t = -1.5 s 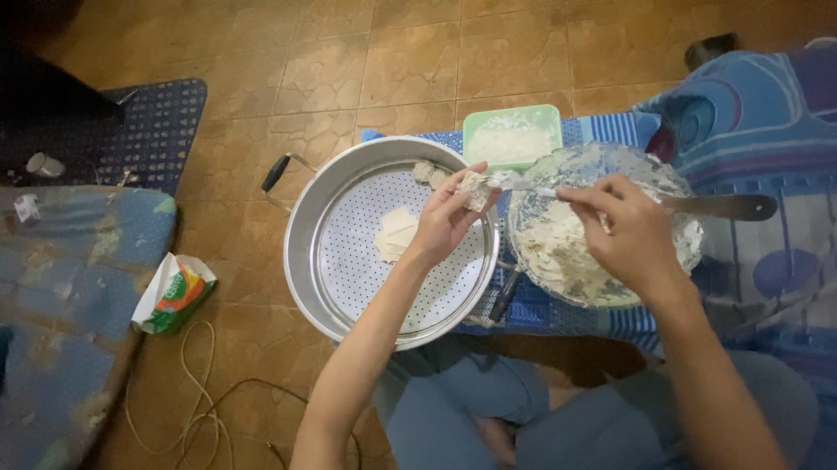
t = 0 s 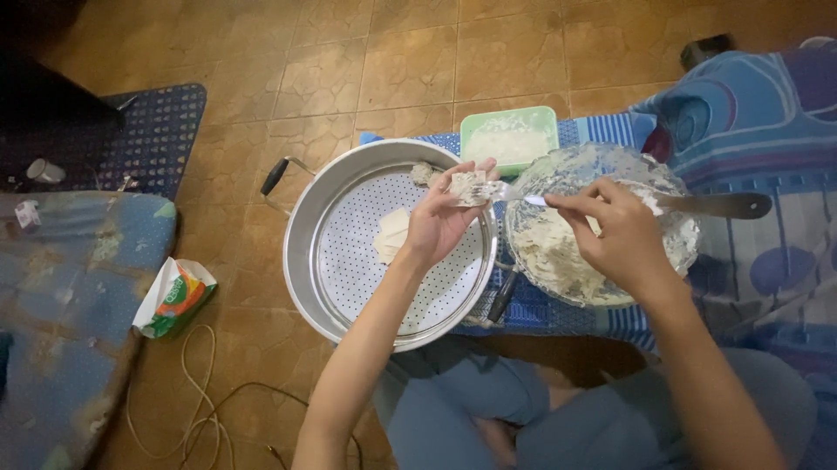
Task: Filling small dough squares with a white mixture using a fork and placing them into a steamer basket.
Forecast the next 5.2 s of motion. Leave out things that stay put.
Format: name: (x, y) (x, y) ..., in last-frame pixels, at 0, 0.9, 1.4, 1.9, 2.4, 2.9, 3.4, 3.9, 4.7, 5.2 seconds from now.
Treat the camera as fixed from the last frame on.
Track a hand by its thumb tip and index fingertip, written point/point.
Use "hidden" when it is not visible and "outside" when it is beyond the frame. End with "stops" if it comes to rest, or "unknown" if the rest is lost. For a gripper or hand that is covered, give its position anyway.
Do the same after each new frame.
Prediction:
metal fork: (534, 200) (532, 199) (559, 203) (590, 208) (624, 214) (592, 263) (566, 258) (582, 238) (609, 224) (567, 209)
small dough square with white filling: (468, 188) (465, 183) (458, 182) (459, 182) (459, 187) (464, 194) (465, 195) (465, 196) (463, 196) (481, 205)
left hand: (459, 201)/(471, 158) (456, 183)/(459, 151) (446, 184)/(447, 157) (446, 185)/(446, 152) (446, 181)/(461, 162) (453, 185)/(474, 168) (452, 185)/(474, 167) (452, 183)/(475, 169) (450, 183)/(471, 168) (466, 189)/(494, 175)
right hand: (565, 204)/(550, 201) (564, 206)/(552, 202) (478, 433)/(463, 427) outside (677, 230)/(671, 210) (609, 263)/(625, 259) (591, 255)/(596, 268) (591, 239)/(598, 231) (625, 223)/(635, 215) (589, 208)/(586, 216)

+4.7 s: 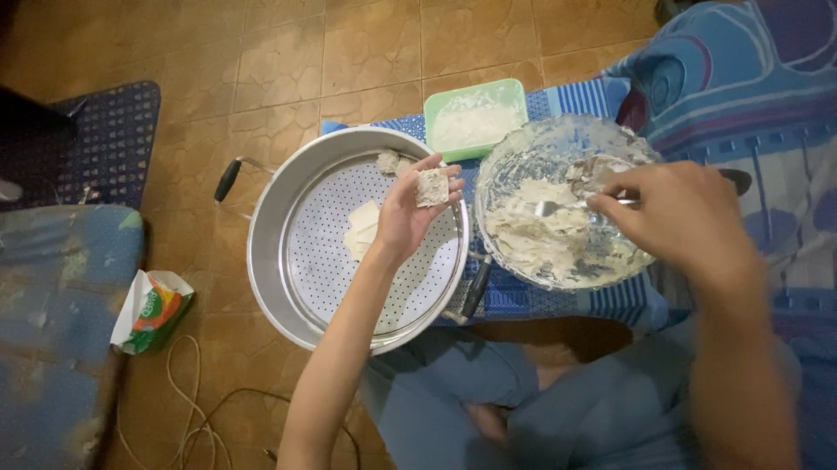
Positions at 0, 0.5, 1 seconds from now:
metal fork: (583, 205) (538, 193) (520, 199)
small dough square with white filling: (432, 187) (450, 195) (453, 200)
left hand: (416, 175)/(438, 156) (432, 180)/(461, 162) (452, 195)/(468, 173)
right hand: (599, 203)/(609, 193) (560, 191)/(558, 199) (539, 197)/(550, 191)

